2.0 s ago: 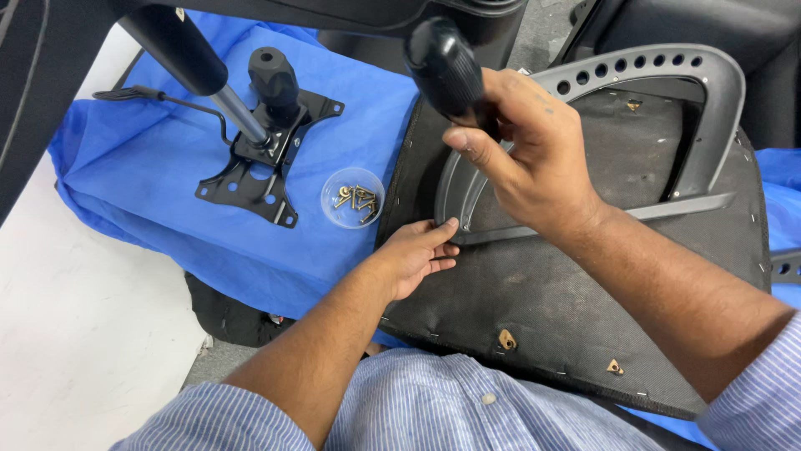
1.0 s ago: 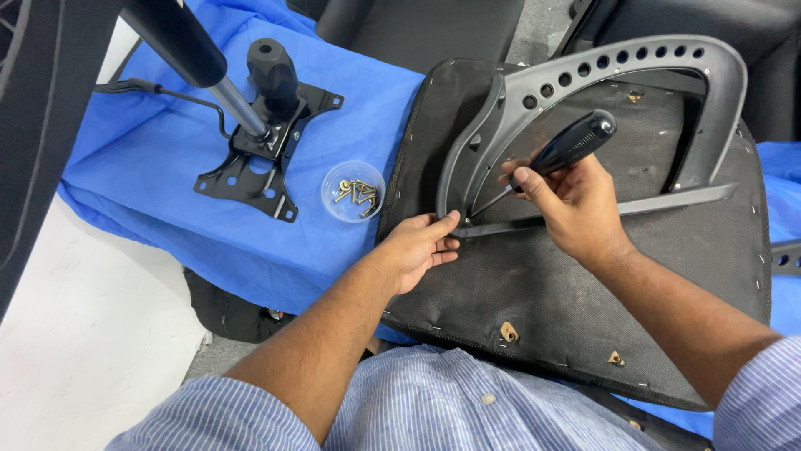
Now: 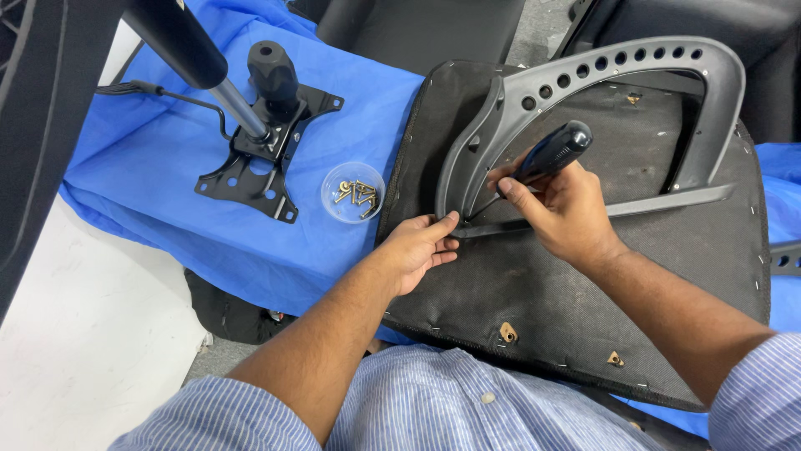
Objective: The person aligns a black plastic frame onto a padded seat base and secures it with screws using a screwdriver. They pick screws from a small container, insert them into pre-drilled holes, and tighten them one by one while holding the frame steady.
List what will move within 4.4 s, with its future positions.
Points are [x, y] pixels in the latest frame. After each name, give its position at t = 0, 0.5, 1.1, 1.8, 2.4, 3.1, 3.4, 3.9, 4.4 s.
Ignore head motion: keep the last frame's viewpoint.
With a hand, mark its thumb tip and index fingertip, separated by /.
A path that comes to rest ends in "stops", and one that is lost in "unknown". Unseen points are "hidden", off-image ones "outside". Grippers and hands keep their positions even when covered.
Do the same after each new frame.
black-handled screwdriver: [536, 163] [509, 174] [501, 177] [540, 176] [518, 201] [507, 210] [514, 209] [507, 216] [515, 218]
black plastic armrest frame with holes: [582, 71] [585, 74] [610, 77] [639, 85] [628, 90] [613, 105] stops
left hand: [457, 215]/[460, 226] [461, 217]/[462, 230] [469, 239]/[461, 246] [485, 202]/[494, 244] [480, 217]/[487, 252] [484, 229]/[491, 267] [482, 225]/[481, 259] [476, 228]/[471, 261] [469, 223]/[451, 256]
right hand: [506, 185]/[512, 170] [475, 208]/[482, 185] [490, 208]/[485, 166] [521, 210]/[520, 176] [511, 234]/[514, 212] [490, 240]/[495, 228] [495, 238]/[492, 224] [491, 248]/[490, 215] [496, 250]/[496, 225]

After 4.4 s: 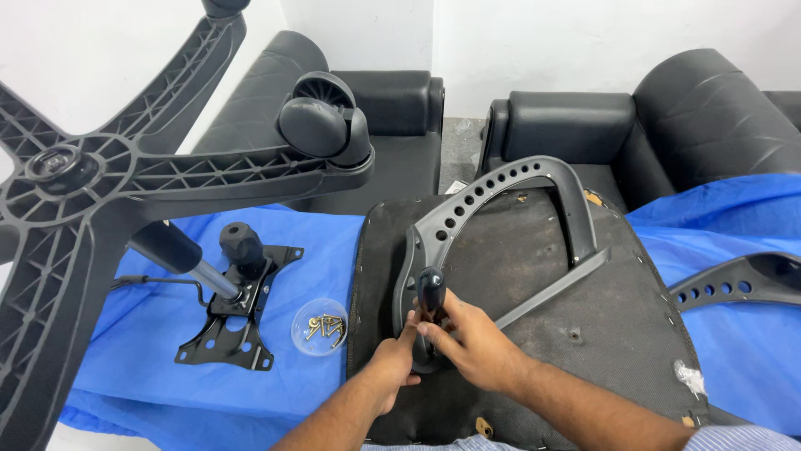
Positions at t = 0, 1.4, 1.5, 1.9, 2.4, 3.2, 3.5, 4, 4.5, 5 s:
right hand: [423, 329]/[419, 308] [422, 327]/[416, 318] [418, 327]/[414, 317] [415, 335]/[416, 323] [422, 332]/[416, 314] [420, 336]/[420, 321] [425, 326]/[418, 309] [424, 333]/[419, 315] [420, 332]/[416, 316] [418, 335]/[408, 319]

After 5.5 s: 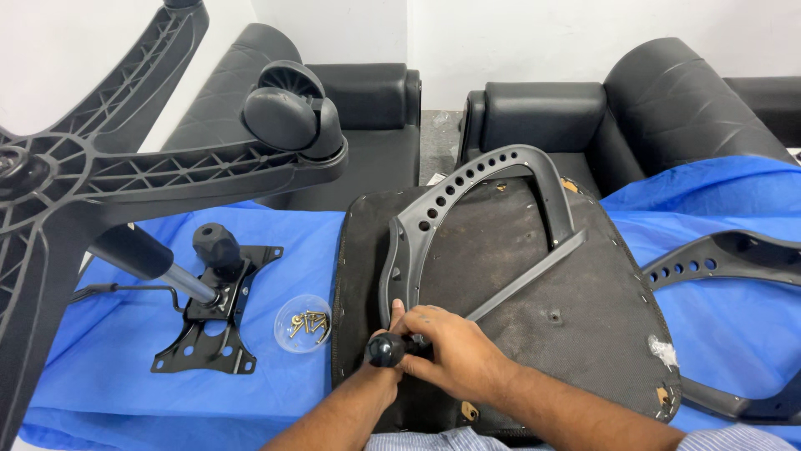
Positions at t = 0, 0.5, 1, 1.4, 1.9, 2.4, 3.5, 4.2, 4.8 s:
black-handled screwdriver: [396, 347] [448, 319] [461, 308] [471, 306] [482, 296] [519, 264] [542, 255] [550, 258] [549, 262]
black plastic armrest frame with holes: [459, 182] [455, 186] [458, 187] [454, 187] [433, 183] [382, 193] [354, 207] stops
left hand: [399, 306]/[419, 336] [418, 320]/[402, 369] [402, 360]/[436, 312] [401, 382]/[435, 333] [432, 385]/[445, 331] [480, 360]/[467, 308] [503, 337]/[479, 291] stops
right hand: [398, 363]/[402, 340] [437, 345]/[436, 329] [448, 338]/[447, 325] [455, 339]/[451, 325] [473, 329]/[465, 307] [504, 290]/[500, 273] [521, 271]/[518, 263] [528, 277]/[521, 265] [526, 281]/[519, 270]

